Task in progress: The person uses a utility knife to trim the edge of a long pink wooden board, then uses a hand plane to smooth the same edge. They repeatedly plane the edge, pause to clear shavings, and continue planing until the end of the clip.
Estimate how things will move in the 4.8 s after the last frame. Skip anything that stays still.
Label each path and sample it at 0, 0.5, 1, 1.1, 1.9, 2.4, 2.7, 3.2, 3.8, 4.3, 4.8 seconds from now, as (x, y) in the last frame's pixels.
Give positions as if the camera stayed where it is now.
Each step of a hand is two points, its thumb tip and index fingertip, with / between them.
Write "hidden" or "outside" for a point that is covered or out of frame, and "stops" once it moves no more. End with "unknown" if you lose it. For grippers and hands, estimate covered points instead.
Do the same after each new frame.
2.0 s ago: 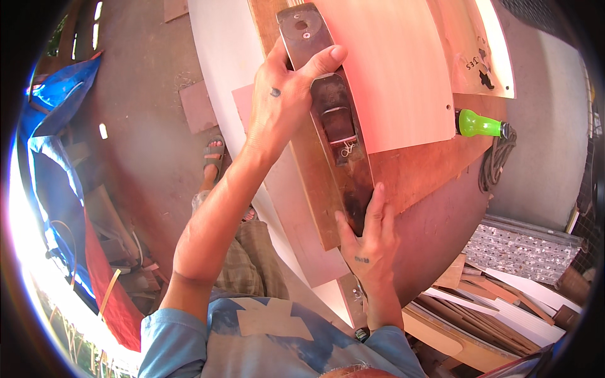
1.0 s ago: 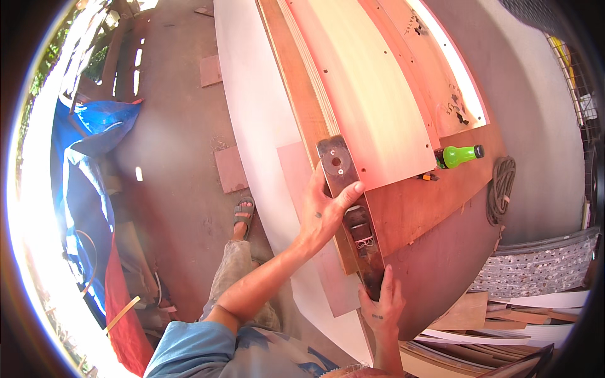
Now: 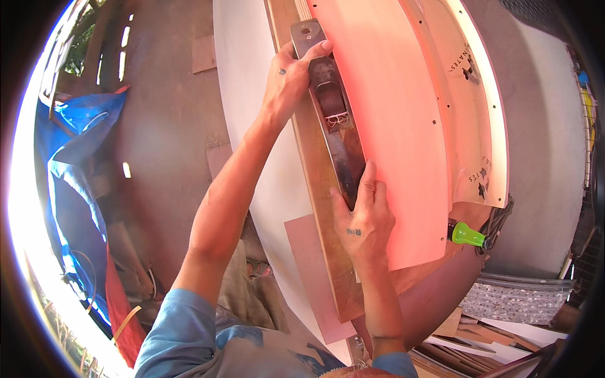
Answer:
dark wooden hand plane: (333, 109) (338, 128) (344, 158) (343, 161) (354, 235) (362, 285) (349, 295) (304, 21) outside (306, 8) (316, 46)
left hand: (331, 41)/(323, 52) (338, 58)/(329, 63) (342, 87)/(333, 89) (341, 90)/(332, 92) (365, 185)/(348, 167) (374, 266)/(361, 239) (356, 274)/(343, 244) outside outside outside outside/(312, 6)
right hand: (338, 191)/(375, 159) (342, 208)/(379, 177) (346, 233)/(381, 205) (345, 235)/(380, 207) (349, 288)/(380, 271) (352, 322)/(378, 311) (344, 333)/(370, 321) (323, 96)/(353, 62) (307, 40)/(334, 9) (317, 69)/(344, 35) (327, 125)/(358, 88)

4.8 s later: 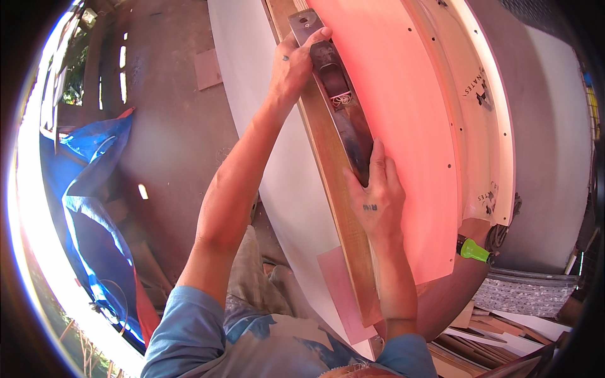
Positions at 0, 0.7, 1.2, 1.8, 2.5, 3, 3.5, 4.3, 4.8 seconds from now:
dark wooden hand plane: (337, 92) (358, 165) (371, 231) (376, 293) (366, 324) (337, 301) (369, 230) outside outside
left hand: (327, 28)/(327, 38) (353, 96)/(346, 97) (377, 183)/(364, 173) (388, 277)/(379, 256) (337, 122)/(332, 81) (271, 10)/outside (306, 156)/(339, 142) outside outside
right hand: (351, 170)/(381, 137) (363, 229)/(394, 207) (370, 277)/(399, 262) (367, 322)/(390, 313) (312, 353)/(328, 349) (287, 343)/(316, 334) (323, 300)/(352, 283) (296, 32)/(315, 9) outside

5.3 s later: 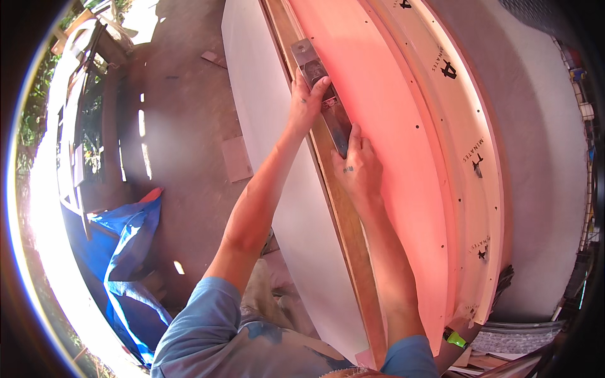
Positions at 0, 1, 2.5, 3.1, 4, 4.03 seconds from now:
dark wooden hand plane: (326, 96) (345, 150) (374, 252) (378, 276) (383, 306) (383, 309)
left hand: (326, 76)/(316, 65) (352, 132)/(333, 115) (383, 243)/(370, 221) (387, 269)/(371, 248) (387, 300)/(378, 285) (388, 304)/(380, 288)
right hand: (335, 152)/(358, 122) (350, 207)/(375, 179) (370, 290)/(395, 274) (377, 307)/(400, 296) (378, 330)/(400, 320) (378, 331)/(400, 321)

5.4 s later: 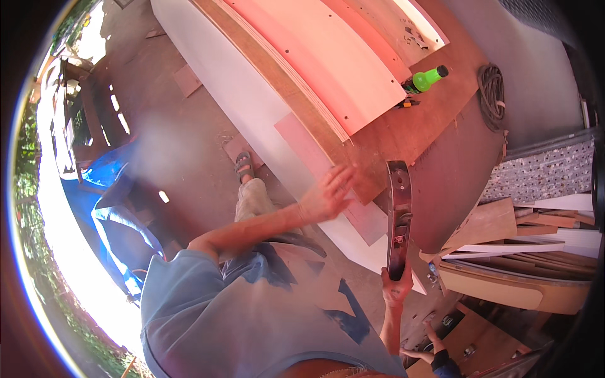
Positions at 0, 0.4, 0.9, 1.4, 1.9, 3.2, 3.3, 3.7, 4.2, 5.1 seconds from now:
dark wooden hand plane: (400, 222) (386, 242) (381, 191) (235, 135) (98, 122) hidden hidden hidden outside hidden
left hand: (348, 199)/(353, 169) (318, 161)/(345, 148) (383, 159)/(401, 168) (188, 130)/(253, 123) (83, 151)/(115, 117) (81, 34)/(78, 24) (77, 38)/(74, 28) (83, 18)/(91, 12) outside unknown
right hand: (384, 268)/(404, 254) (347, 280)/(370, 275) (348, 244)/(376, 232) (255, 195)/(260, 176) (118, 154)/(116, 152) unknown

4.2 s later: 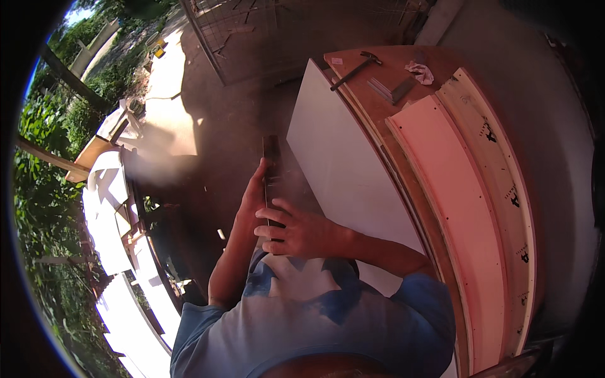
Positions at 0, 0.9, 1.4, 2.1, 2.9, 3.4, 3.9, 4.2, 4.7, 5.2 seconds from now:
dark wooden hand plane: (272, 184) (290, 44) (308, 39) (319, 42) (321, 55) (378, 73) (387, 80) (384, 73) stops
claw hammer: (352, 72) (362, 77) (321, 57) (321, 84) (375, 63) (357, 83) (357, 83) (357, 83) (357, 83) hidden
left hand: (259, 158)/(288, 167) (289, 39)/(301, 51) (318, 34)/(326, 49) (332, 39)/(339, 55) (331, 48)/(336, 62) (398, 73)/(393, 79) (404, 75)/(400, 77) (400, 122)/(406, 118) (399, 189)/(416, 166) (437, 273)/(457, 265)
right hand: (278, 246)/(266, 245) (355, 84)/(365, 90) (315, 78)/(312, 87) (307, 102)/(311, 104) (357, 83)/(364, 78) (239, 229)/(241, 231) (212, 204)/(210, 204) (231, 228)/(229, 227) (255, 292)/(256, 290) (287, 313)/(287, 312)

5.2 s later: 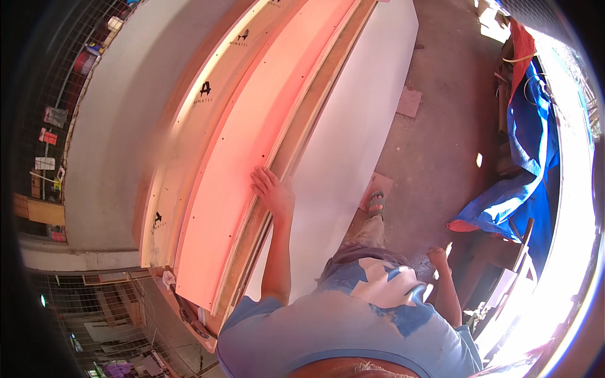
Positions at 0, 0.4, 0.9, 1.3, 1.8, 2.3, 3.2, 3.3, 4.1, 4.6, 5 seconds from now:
left hand: (285, 178)/(262, 169) (327, 94)/(312, 80) (334, 43)/(325, 37) (351, 23)/(344, 21) outside outside outside outside outside outside outside
right hand: (426, 253)/(426, 251) (450, 225)/(449, 225) (474, 177)/(474, 178) (464, 51)/(462, 51) outside outside outside outside outside outside outside

